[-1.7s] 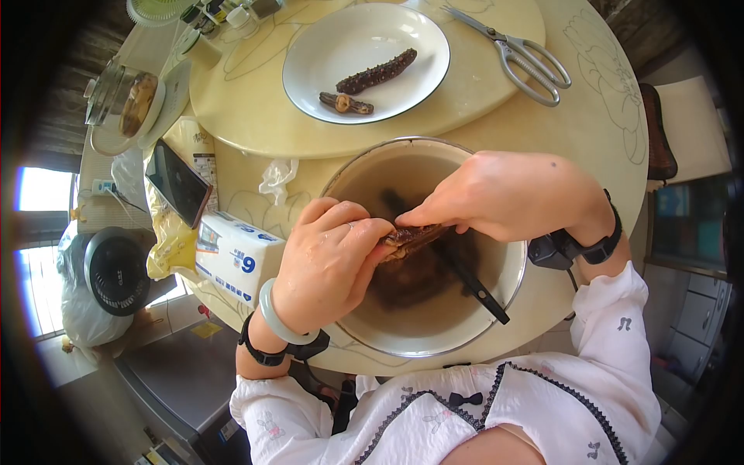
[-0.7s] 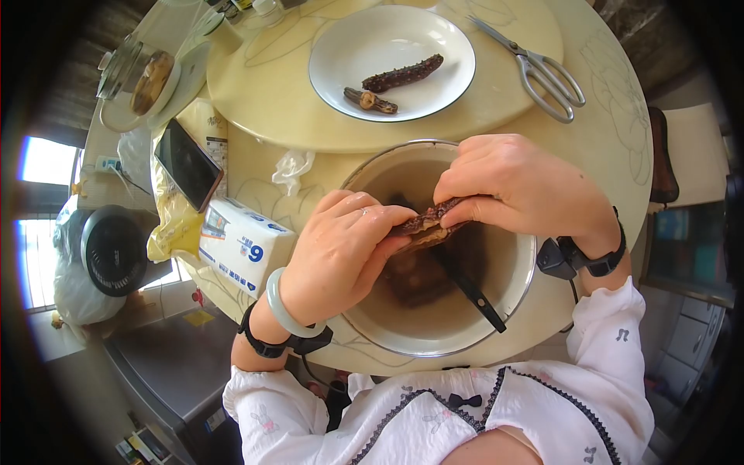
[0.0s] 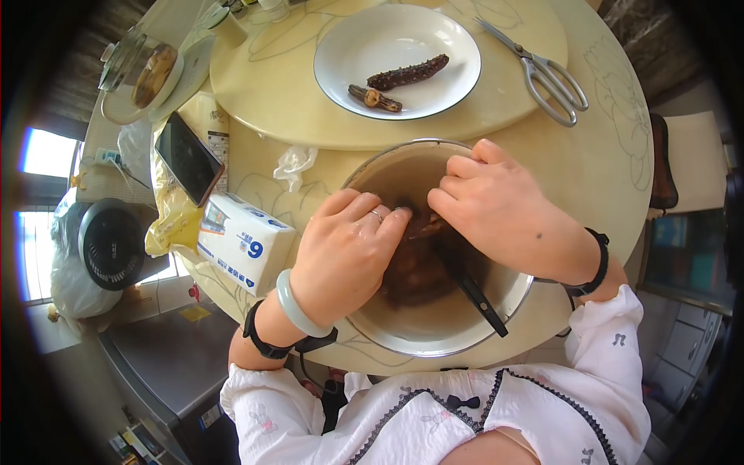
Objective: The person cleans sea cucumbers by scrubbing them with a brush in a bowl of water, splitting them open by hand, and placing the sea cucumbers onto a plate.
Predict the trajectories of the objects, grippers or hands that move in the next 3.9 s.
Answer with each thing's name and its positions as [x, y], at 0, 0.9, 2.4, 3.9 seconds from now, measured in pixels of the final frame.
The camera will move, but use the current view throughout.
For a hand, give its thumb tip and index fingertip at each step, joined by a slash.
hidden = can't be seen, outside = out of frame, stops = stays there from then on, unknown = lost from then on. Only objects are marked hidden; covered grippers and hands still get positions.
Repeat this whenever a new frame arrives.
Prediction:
left hand: [380, 241]/[402, 211] [408, 236]/[400, 222] [382, 220]/[399, 215] [379, 221]/[389, 207]
right hand: [456, 212]/[457, 210] [446, 229]/[438, 221] [448, 209]/[445, 188] [451, 232]/[444, 211]

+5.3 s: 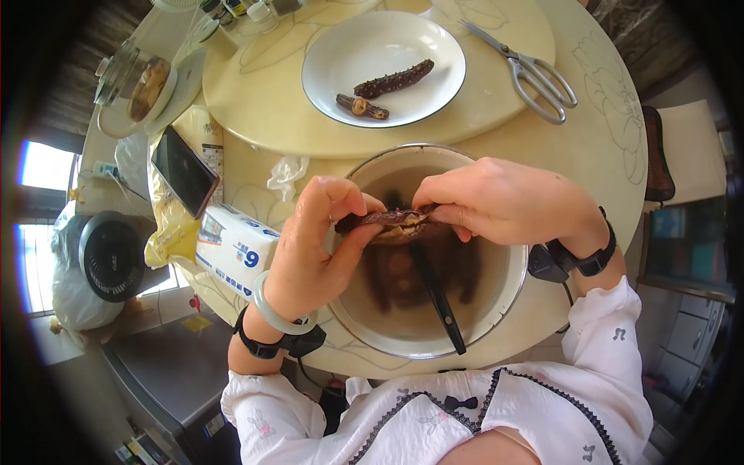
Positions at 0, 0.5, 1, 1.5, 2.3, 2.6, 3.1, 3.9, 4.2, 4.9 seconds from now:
long dark spiky sea cucumber: [399, 222] [407, 228] [405, 229] [413, 226] [409, 222] [404, 224] [405, 224] [417, 233] [432, 219] [431, 216]
left hand: [368, 226]/[355, 202] [378, 230]/[385, 213] [382, 236]/[401, 202] [389, 235]/[401, 206] [393, 236]/[383, 232] [391, 234]/[381, 230] [389, 225]/[388, 207] [370, 219]/[372, 202] [374, 226]/[384, 192] [394, 243]/[395, 212]
right hand: [434, 218]/[431, 217] [439, 226]/[435, 214] [443, 225]/[448, 220] [444, 233]/[443, 207] [450, 220]/[453, 214] [441, 221]/[444, 218] [441, 223]/[444, 218] [452, 233]/[460, 214] [479, 209]/[479, 187] [487, 189]/[475, 176]

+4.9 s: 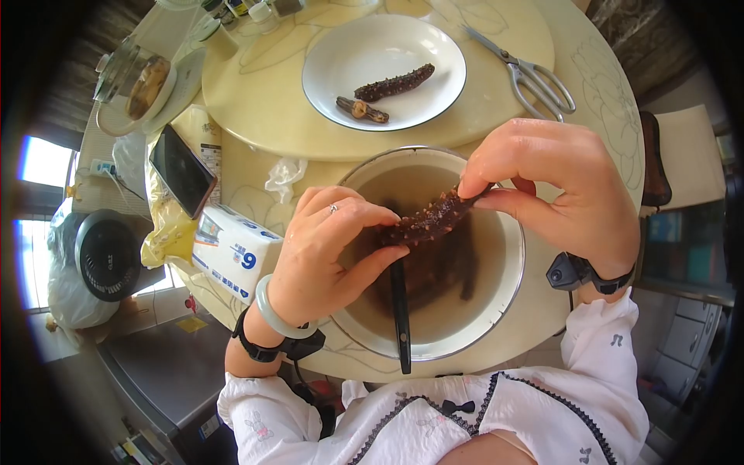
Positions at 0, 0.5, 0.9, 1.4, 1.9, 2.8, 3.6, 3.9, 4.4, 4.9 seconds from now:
long dark spiky sea cucumber: [430, 220] [425, 211] [424, 212] [442, 135] [405, 97] stops
black-handled brush: [400, 305] [400, 305] [400, 305] [400, 305] [400, 305] [464, 251] [541, 238] [531, 214] [516, 169] [488, 207]
short brown sea cucumber: hidden hidden hidden hidden hidden hidden [420, 280] [428, 260] [434, 256] [397, 269]
left hand: [392, 246]/[394, 216] [387, 240]/[387, 214] [381, 237]/[379, 221] [384, 229]/[370, 171] [385, 255]/[400, 233] [364, 240]/[387, 222] [399, 305]/[399, 280] [429, 281]/[418, 259] [425, 247]/[445, 238] [394, 240]/[407, 219]
right hand: [486, 194]/[475, 181] [489, 189]/[482, 183] [483, 200]/[477, 186] [495, 129]/[489, 109] [448, 94]/[442, 80] [481, 281]/[472, 262] [521, 275]/[526, 234] [528, 244]/[519, 216] [512, 214]/[497, 177] [506, 232]/[494, 208]

